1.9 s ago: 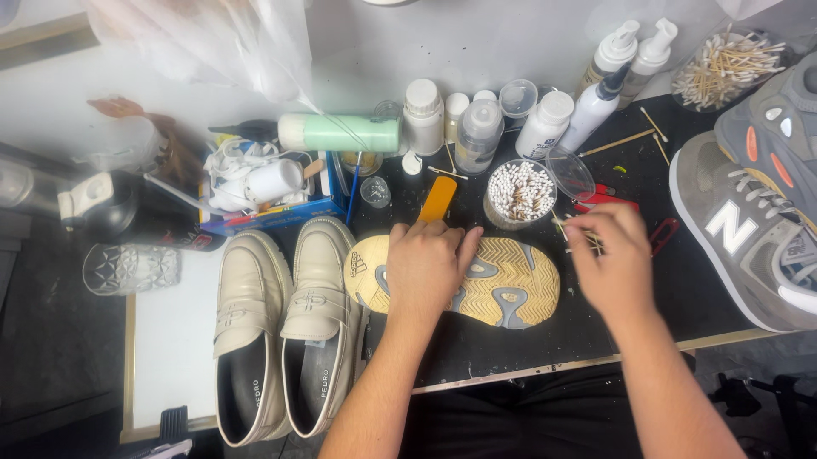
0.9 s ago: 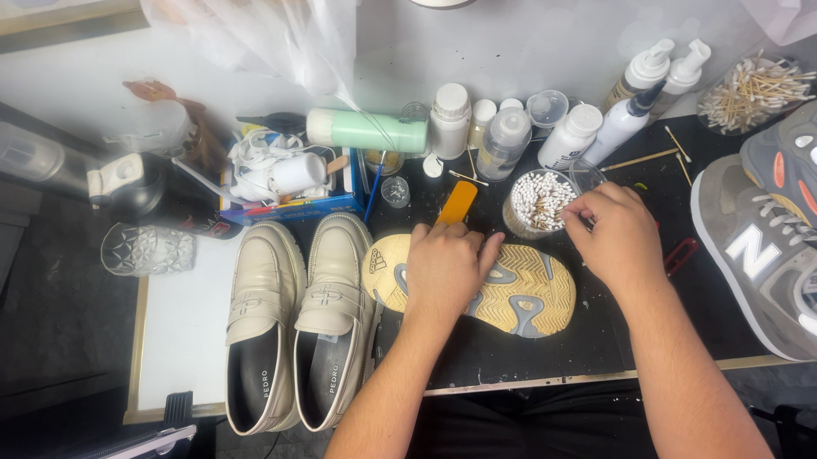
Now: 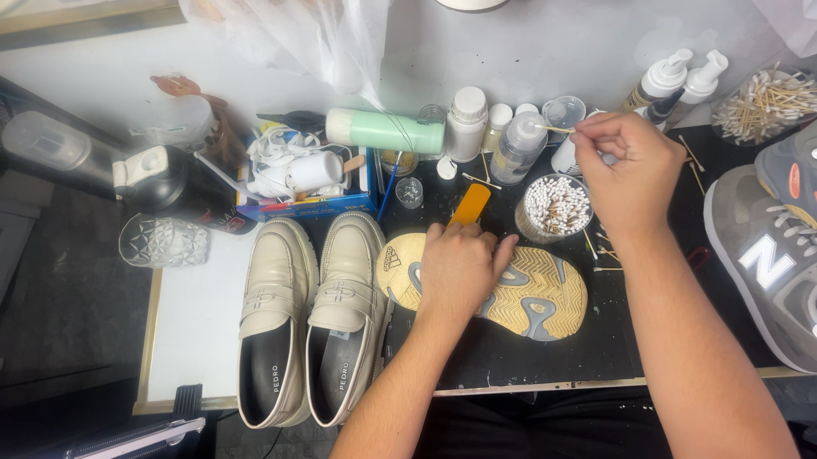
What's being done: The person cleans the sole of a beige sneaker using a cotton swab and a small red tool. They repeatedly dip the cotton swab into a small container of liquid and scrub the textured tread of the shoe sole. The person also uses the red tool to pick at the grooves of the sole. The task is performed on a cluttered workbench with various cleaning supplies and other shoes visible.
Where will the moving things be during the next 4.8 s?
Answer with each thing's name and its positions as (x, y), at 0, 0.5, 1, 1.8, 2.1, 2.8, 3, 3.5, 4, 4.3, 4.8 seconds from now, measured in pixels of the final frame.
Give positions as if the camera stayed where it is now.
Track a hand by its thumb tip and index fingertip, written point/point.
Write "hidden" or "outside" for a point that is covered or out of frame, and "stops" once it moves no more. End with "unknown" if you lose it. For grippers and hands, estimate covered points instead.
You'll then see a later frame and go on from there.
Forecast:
cotton swab with wooden stick: (562, 130) (554, 131) (568, 285) (546, 285) (542, 282) (538, 281) (544, 287) (579, 199) (548, 122) (562, 251) (550, 296)
right hand: (577, 134)/(586, 132) (562, 138)/(564, 124) (568, 294)/(564, 281) (545, 294)/(548, 286) (545, 292)/(548, 286) (541, 290)/(542, 286) (542, 293)/(545, 290) (571, 205)/(575, 203) (557, 127)/(561, 128) (567, 255)/(564, 250) (543, 294)/(546, 287)

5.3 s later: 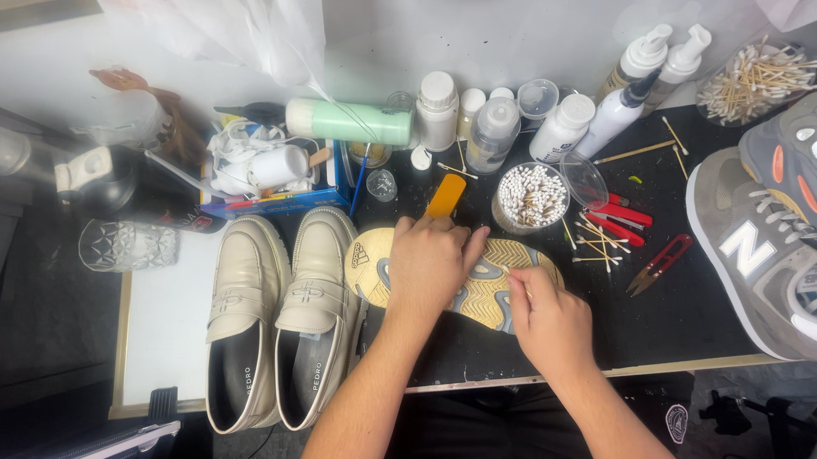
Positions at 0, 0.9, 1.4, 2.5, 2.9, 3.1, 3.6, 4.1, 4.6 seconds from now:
cotton swab with wooden stick: (514, 275) (515, 275) (510, 265) (514, 274) (516, 273) (518, 281) (516, 277) (513, 275) (515, 222)
right hand: (511, 283)/(516, 280) (513, 285)/(520, 283) (511, 281)/(518, 280) (514, 279)/(522, 283) (515, 280)/(526, 292) (516, 281)/(525, 293) (517, 283)/(523, 293) (513, 275)/(519, 285) (536, 230)/(541, 232)

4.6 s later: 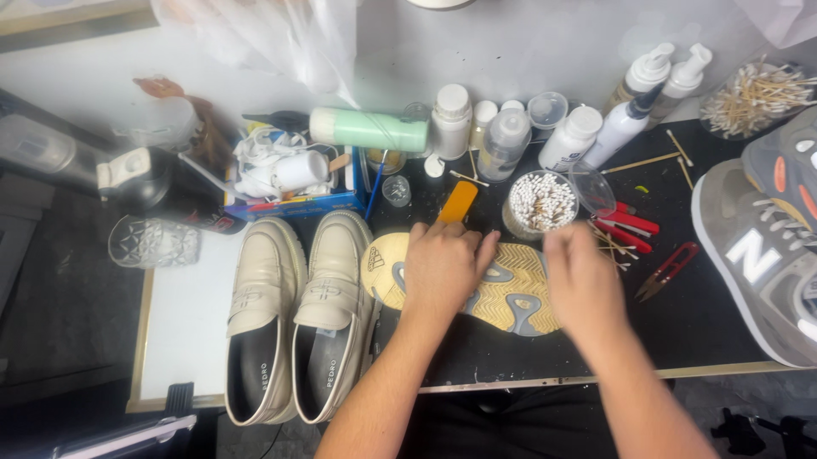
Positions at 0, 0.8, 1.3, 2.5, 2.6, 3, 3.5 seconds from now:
cotton swab with wooden stick: (530, 230) (537, 131) (541, 293) (539, 295) (539, 295) (550, 291) (542, 290)
right hand: (551, 238)/(555, 240) (543, 139)/(544, 140) (544, 302)/(541, 293) (537, 299)/(543, 294) (536, 298)/(541, 294) (542, 294)/(545, 289) (536, 293)/(539, 287)

